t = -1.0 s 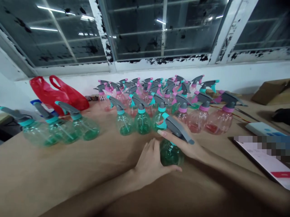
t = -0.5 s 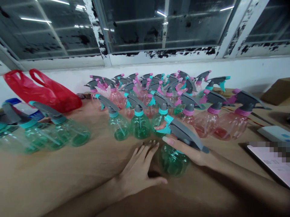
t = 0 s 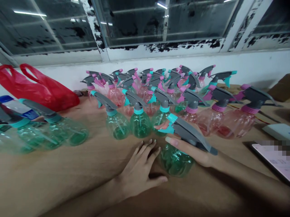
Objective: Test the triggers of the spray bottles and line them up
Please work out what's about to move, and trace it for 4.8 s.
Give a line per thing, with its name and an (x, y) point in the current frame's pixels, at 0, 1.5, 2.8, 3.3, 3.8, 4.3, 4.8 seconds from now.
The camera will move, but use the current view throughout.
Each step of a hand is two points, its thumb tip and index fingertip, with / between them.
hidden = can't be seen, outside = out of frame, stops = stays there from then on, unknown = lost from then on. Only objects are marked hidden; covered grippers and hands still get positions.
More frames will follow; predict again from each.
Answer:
right hand: (167, 141)/(164, 134) (169, 141)/(162, 130) (171, 143)/(162, 131) (170, 144)/(162, 130) (169, 140)/(169, 141) (172, 142)/(163, 132) (171, 143)/(164, 133)

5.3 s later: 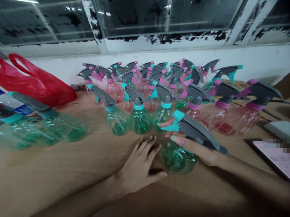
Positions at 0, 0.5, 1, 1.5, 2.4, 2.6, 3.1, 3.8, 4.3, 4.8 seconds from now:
right hand: (173, 140)/(165, 129) (172, 137)/(171, 135) (173, 141)/(165, 128) (173, 141)/(166, 127) (174, 141)/(165, 128) (174, 141)/(165, 128) (174, 138)/(171, 138) (173, 141)/(165, 128) stops

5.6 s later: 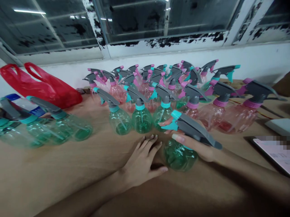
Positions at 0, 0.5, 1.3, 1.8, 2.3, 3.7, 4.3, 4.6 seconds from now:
green spray bottle with teal trigger: (181, 148) (154, 151) (98, 145) (94, 121) stops
green spray bottle with teal trigger: (118, 117) (118, 117) (118, 117) (118, 117) (116, 123) (171, 151) (179, 145) (180, 144)
left hand: (167, 170)/(162, 143) (154, 176)/(145, 142) (89, 157)/(79, 143) (92, 134)/(83, 127) (87, 136)/(76, 123) (177, 178)/(165, 144) (176, 174)/(165, 134) (171, 173)/(164, 138)
right hand: (173, 138)/(166, 128) (136, 147)/(134, 134) (54, 161)/(55, 124) (91, 100)/(98, 87) (102, 103)/(104, 94) (167, 151)/(167, 124) (171, 130)/(165, 121) (171, 130)/(167, 125)

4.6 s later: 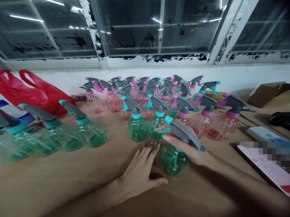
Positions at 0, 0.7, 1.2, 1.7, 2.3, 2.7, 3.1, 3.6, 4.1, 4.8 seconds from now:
left hand: (167, 184)/(159, 146) (167, 181)/(160, 153) stops
right hand: (166, 138)/(162, 134) (168, 144)/(161, 135) stops

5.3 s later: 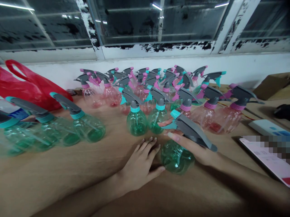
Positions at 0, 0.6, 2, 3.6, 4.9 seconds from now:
right hand: (169, 136)/(165, 126) (171, 133)/(169, 135) (171, 137)/(164, 128) (171, 137)/(162, 129) (171, 136)/(163, 122)

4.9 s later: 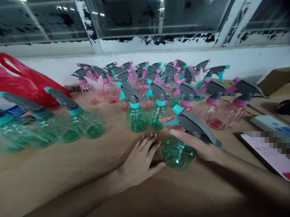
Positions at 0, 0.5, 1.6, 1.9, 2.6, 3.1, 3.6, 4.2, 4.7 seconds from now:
green spray bottle with teal trigger: (180, 144) (181, 144) (181, 146) (172, 148) (109, 143) (109, 126) (109, 118) stops
green spray bottle with teal trigger: (136, 114) (136, 114) (136, 114) (136, 114) (136, 114) (136, 114) (136, 114) (135, 128) (157, 155)
right hand: (172, 132)/(163, 118) (173, 134)/(164, 121) (173, 134)/(165, 123) (163, 136)/(158, 125) (71, 138)/(81, 127) (93, 133)/(103, 104) (119, 96)/(131, 88) (124, 109)/(139, 112) (142, 152)/(167, 146)

